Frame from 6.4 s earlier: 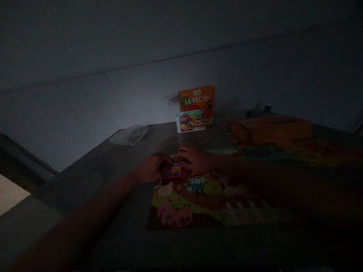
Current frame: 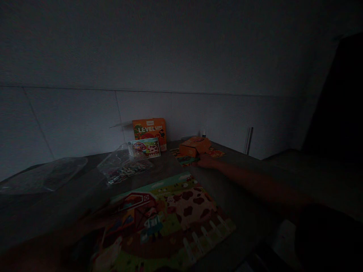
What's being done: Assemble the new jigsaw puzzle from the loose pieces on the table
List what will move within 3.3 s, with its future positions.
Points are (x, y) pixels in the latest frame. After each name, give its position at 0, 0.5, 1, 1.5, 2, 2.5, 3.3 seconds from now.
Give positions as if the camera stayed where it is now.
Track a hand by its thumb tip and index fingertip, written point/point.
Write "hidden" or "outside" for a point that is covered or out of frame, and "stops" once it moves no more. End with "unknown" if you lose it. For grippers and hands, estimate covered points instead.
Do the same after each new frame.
assembled farm jigsaw puzzle: hidden hidden (186, 205) (216, 184) (215, 177) (216, 172) (216, 172)
clear plastic bag: (125, 164) (125, 164) (125, 164) (125, 164) (125, 164) (123, 162) (121, 173)
pile of loose puzzle pieces: (127, 172) (127, 172) (127, 172) (127, 172) (127, 172) (129, 168) (126, 182)
right hand: (193, 162)/(194, 159) (190, 159)/(192, 157) (214, 237)/(197, 204) (232, 203)/(223, 188) (230, 191)/(225, 184) (190, 192)/(187, 183) (164, 186)/(157, 174)

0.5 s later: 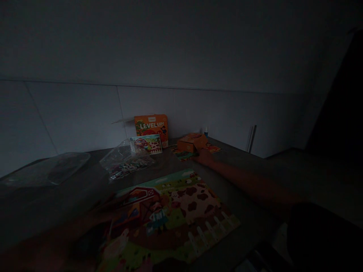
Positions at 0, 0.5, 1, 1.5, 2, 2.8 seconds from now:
assembled farm jigsaw puzzle: hidden (190, 201) (220, 181) (219, 174) (221, 169) (221, 169)
clear plastic bag: (126, 159) (126, 159) (126, 159) (126, 159) (126, 157) (124, 168)
pile of loose puzzle pieces: (129, 167) (129, 167) (129, 167) (129, 167) (132, 164) (129, 177)
right hand: (192, 156)/(195, 155) (218, 234)/(200, 201) (235, 201)/(227, 186) (233, 189)/(228, 182) (193, 189)/(190, 180) (166, 182)/(160, 170)

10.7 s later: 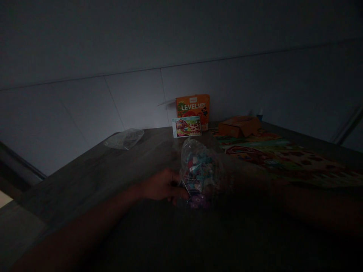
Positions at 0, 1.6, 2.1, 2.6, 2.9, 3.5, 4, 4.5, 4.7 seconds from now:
clear plastic bag: (200, 170) (173, 162) (143, 124) (139, 143) stops
pile of loose puzzle pieces: (199, 179) (198, 176) (196, 177) (194, 178) (196, 179) (189, 174) (188, 174) (187, 173) (187, 171)
left hand: (192, 199)/(182, 200) (151, 148)/(143, 159) (118, 131)/(118, 135) unknown

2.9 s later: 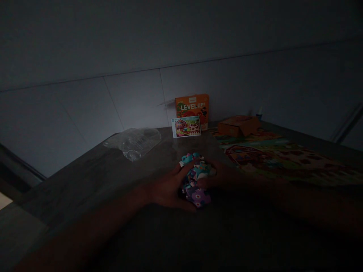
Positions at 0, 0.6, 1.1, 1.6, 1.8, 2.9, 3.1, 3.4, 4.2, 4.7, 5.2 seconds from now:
pile of loose puzzle pieces: (196, 179) (189, 174) (188, 174) (187, 173) stops
left hand: (192, 214)/(195, 160) (189, 190)/(190, 161) (188, 194)/(192, 174) (185, 191)/(190, 181) (178, 180)/(188, 176) (183, 188)/(191, 166) (184, 190)/(195, 169) (185, 185)/(194, 171) (164, 162)/(166, 161) (185, 186)/(190, 172) (184, 192)/(189, 172)
right hand: (198, 185)/(192, 164) (198, 172)/(197, 153) (198, 180)/(191, 166) (198, 182)/(190, 166) (201, 170)/(192, 163) (195, 185)/(194, 160) (197, 193)/(192, 164) (198, 188)/(188, 166) (202, 167)/(200, 160) (199, 182)/(191, 162) (202, 181)/(190, 173)

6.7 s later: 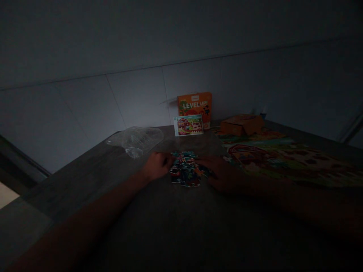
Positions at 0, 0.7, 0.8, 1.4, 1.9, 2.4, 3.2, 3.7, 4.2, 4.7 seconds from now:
left hand: (174, 157)/(172, 166) (185, 174)/(186, 163) (184, 172)/(184, 163) (187, 181)/(188, 159) (187, 181)/(187, 159) (186, 185)/(194, 173) (187, 187)/(193, 167) (191, 196)/(199, 176) (186, 185)/(187, 177) (183, 184)/(187, 174)
right hand: (209, 178)/(194, 161) (207, 177)/(192, 166) (207, 176)/(194, 163) (204, 164)/(199, 155) (201, 172)/(194, 156) (198, 174)/(194, 162) (198, 181)/(193, 166) (199, 193)/(197, 180) (201, 188)/(194, 174) (200, 184)/(193, 174)

